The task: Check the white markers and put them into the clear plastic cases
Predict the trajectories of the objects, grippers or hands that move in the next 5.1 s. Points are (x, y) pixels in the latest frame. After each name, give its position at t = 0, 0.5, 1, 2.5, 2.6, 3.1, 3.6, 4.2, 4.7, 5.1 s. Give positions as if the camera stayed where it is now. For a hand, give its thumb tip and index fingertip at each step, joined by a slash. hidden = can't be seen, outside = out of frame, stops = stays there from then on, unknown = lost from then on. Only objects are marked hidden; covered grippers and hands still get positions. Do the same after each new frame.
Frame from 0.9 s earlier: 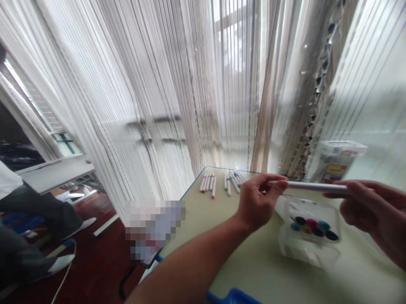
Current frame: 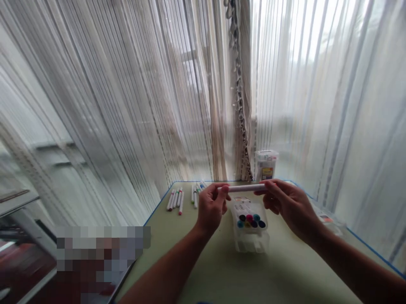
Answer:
left hand: (229, 186)/(229, 187) (228, 187)/(228, 190) (223, 183)/(227, 182) (223, 183)/(228, 187) (222, 182)/(227, 186) (225, 185)/(223, 184) (242, 200)/(238, 190) (228, 187)/(227, 185) (220, 186)/(219, 184) (218, 186)/(218, 183)
right hand: (264, 183)/(259, 187) (261, 188)/(259, 185) (269, 177)/(258, 181) (267, 181)/(261, 189) (267, 180)/(262, 190) (265, 182)/(264, 181) (267, 185)/(265, 181) (261, 197)/(266, 192) (258, 202)/(255, 197) (258, 199)/(256, 195)

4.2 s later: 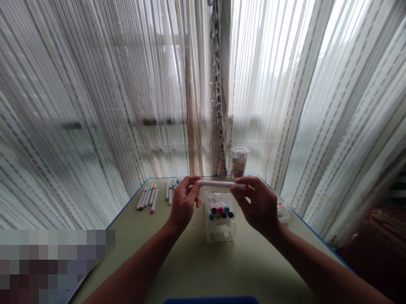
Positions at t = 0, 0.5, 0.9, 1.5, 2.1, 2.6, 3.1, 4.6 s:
white marker with red cap: (220, 183) (214, 185) (215, 183) (220, 184) (239, 196) (222, 201) (216, 206) (216, 203)
left hand: (203, 182)/(202, 181) (194, 181)/(194, 179) (192, 181)/(193, 178) (196, 183)/(197, 183) (194, 184)/(198, 184) (201, 188)/(205, 188) (201, 188)/(206, 188) (208, 188)/(212, 192)
right hand: (232, 190)/(236, 186) (229, 195)/(227, 190) (229, 192)/(228, 188) (233, 191)/(236, 184) (257, 187)/(256, 190) (226, 203)/(229, 203) (215, 212)/(215, 206) (226, 187)/(221, 196)

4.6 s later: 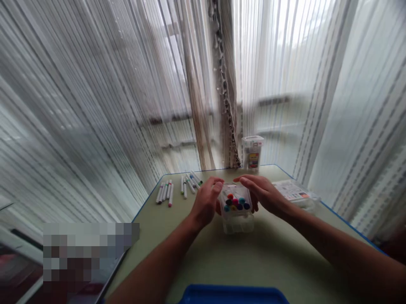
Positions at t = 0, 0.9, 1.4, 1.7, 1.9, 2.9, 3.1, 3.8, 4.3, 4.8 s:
white marker with red cap: (230, 197) (229, 192) (226, 191) (222, 189) (220, 186) hidden hidden hidden hidden hidden
clear plastic marker case with hinged lid: (236, 205) (235, 202) (233, 201) (228, 198) (226, 197) (226, 192) (230, 187) (223, 188) (227, 202) (241, 186)
left hand: (221, 182)/(225, 186) (220, 178)/(224, 185) (218, 178)/(222, 184) (214, 176)/(220, 182) (211, 174)/(218, 181) (211, 172)/(221, 179) (223, 178)/(224, 176) (216, 178)/(223, 174) (223, 192)/(232, 186) (241, 199)/(228, 172)
right hand: (240, 180)/(235, 189) (239, 180)/(236, 184) (238, 182)/(235, 183) (236, 186)/(231, 181) (233, 191)/(228, 179) (232, 196)/(229, 184) (235, 188)/(234, 182) (236, 200)/(235, 188) (234, 229)/(223, 184) (231, 196)/(241, 181)

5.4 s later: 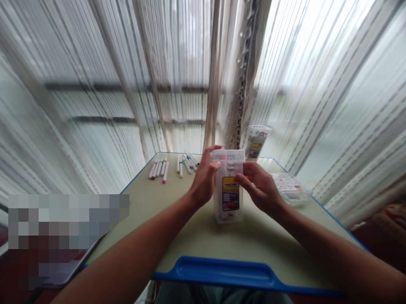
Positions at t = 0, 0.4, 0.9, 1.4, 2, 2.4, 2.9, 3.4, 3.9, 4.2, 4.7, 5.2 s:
clear plastic marker case with hinged lid: (228, 186) (231, 191) (244, 193) (242, 195) (242, 199) (243, 203) (247, 189) stops
left hand: (220, 162)/(223, 149) (227, 160)/(226, 156) (238, 171)/(238, 152) (235, 169)/(238, 157) (240, 171)/(237, 156) (241, 175)/(240, 158) (250, 183)/(243, 165) (257, 187)/(249, 162) (259, 188)/(249, 166) (258, 189)/(249, 168) (258, 189)/(248, 166) (250, 190)/(248, 166)
right hand: (236, 176)/(236, 169) (237, 176)/(250, 164) (240, 187)/(249, 150) (242, 185)/(248, 157) (242, 185)/(248, 162) (248, 184)/(253, 171) (254, 176)/(245, 153) (254, 181)/(250, 158) (253, 181)/(252, 156) (253, 180)/(252, 160) (255, 181)/(253, 158) (254, 186)/(252, 157)

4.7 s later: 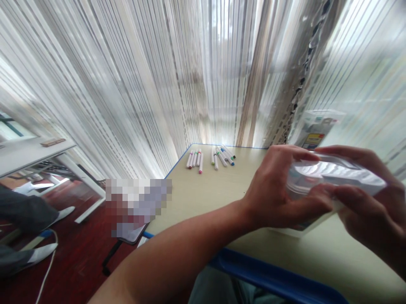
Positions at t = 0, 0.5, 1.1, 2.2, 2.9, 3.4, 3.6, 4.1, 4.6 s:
clear plastic marker case with hinged lid: (320, 193) (319, 191) (322, 192) (323, 195) (325, 196) (328, 195) (329, 195) (320, 195) (313, 190)
left hand: (335, 195)/(320, 163) (320, 195)/(321, 163) (321, 190)/(317, 164) (322, 190)/(315, 162) (321, 192)/(319, 165) (330, 188)/(319, 167) (329, 187)/(321, 166) (319, 193)/(312, 161) (313, 189)/(310, 158)
right hand: (328, 183)/(323, 153) (329, 190)/(325, 151) (333, 190)/(327, 154) (328, 187)/(324, 155) (333, 192)/(327, 154) (343, 189)/(325, 156) (344, 189)/(326, 156) (329, 192)/(319, 151) (314, 188)/(311, 149)

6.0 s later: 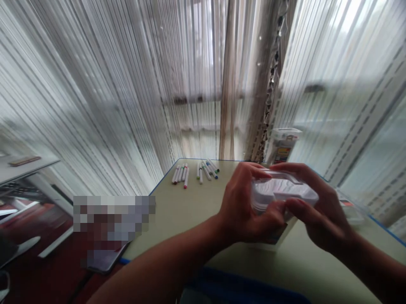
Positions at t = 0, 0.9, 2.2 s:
clear plastic marker case with hinged lid: (279, 205) (267, 200) (262, 193)
left hand: (283, 207)/(271, 180) (260, 201)/(262, 173) (255, 186)/(239, 155)
right hand: (284, 198)/(273, 171) (270, 202)/(267, 165) (289, 184)/(269, 157)

